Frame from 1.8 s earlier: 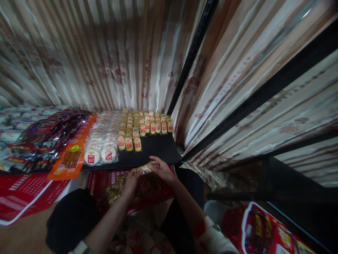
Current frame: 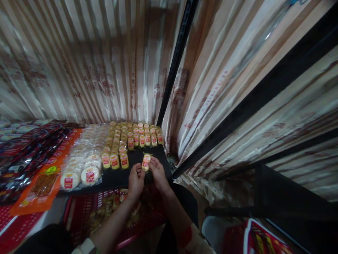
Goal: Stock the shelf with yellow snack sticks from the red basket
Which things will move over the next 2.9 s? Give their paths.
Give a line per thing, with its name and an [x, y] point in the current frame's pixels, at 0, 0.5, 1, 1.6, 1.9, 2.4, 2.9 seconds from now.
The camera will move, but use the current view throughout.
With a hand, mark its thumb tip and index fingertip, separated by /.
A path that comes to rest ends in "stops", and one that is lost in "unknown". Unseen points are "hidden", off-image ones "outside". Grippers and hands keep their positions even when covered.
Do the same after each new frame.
yellow snack stick with red label: [146, 162] [148, 156] [153, 150] [150, 146] [149, 144] [148, 142] [148, 141]
left hand: [144, 170]/[142, 165] [146, 163]/[145, 161] [151, 154]/[151, 153] [148, 150]/[150, 148] [148, 150]/[147, 146] [147, 149]/[146, 143] [148, 150]/[149, 146]
right hand: [147, 163]/[148, 158] [148, 161]/[149, 154] [154, 155]/[155, 146] [152, 153]/[153, 144] [151, 152]/[153, 143] [151, 152]/[150, 144] [149, 152]/[148, 145]

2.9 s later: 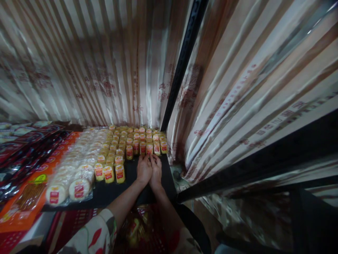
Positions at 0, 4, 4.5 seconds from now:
yellow snack stick with red label: hidden [108, 221] [135, 196]
right hand: [150, 163]/[149, 154] [116, 227]/[113, 216] [140, 204]/[140, 192]

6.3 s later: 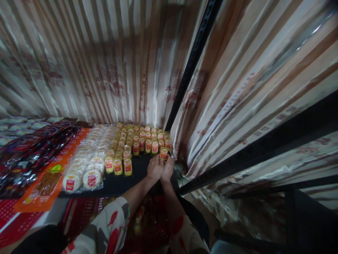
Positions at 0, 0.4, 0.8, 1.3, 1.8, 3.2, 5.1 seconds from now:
left hand: [160, 160]/[160, 155] [160, 158]/[158, 155] [160, 157]/[159, 155] [160, 158]/[160, 155] [159, 160]/[160, 159] [140, 224]/[145, 210] unknown
right hand: [163, 159]/[166, 154] [163, 157]/[165, 151] [162, 155]/[165, 150] [162, 156]/[164, 151] [163, 159]/[166, 151] [143, 217]/[140, 203] unknown

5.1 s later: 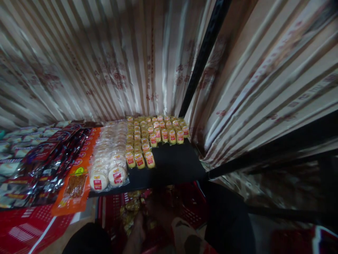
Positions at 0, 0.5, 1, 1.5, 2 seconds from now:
yellow snack stick with red label: hidden hidden [155, 207] [163, 198] [182, 179]

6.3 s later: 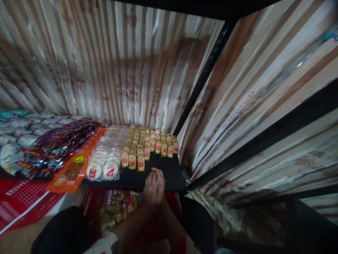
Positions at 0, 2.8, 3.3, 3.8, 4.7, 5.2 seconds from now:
yellow snack stick with red label: hidden hidden [135, 201] [144, 200] [151, 182] [154, 178]
right hand: [156, 174]/[152, 169] [134, 201]/[131, 197] [136, 206]/[134, 203] [144, 199]/[143, 196] [157, 182]/[159, 172] [157, 184]/[159, 181]

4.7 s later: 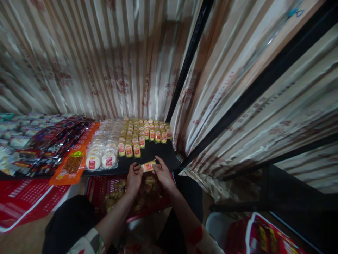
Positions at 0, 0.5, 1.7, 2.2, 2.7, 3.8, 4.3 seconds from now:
yellow snack stick with red label: [148, 167] [151, 162] [153, 144] [150, 138] stops
left hand: [141, 168]/[137, 164] [148, 162]/[145, 158] [152, 151]/[151, 146] [152, 145]/[150, 141] [151, 146]/[151, 141] unknown
right hand: [153, 165]/[155, 157] [153, 166]/[155, 164] [154, 150]/[154, 144] unknown

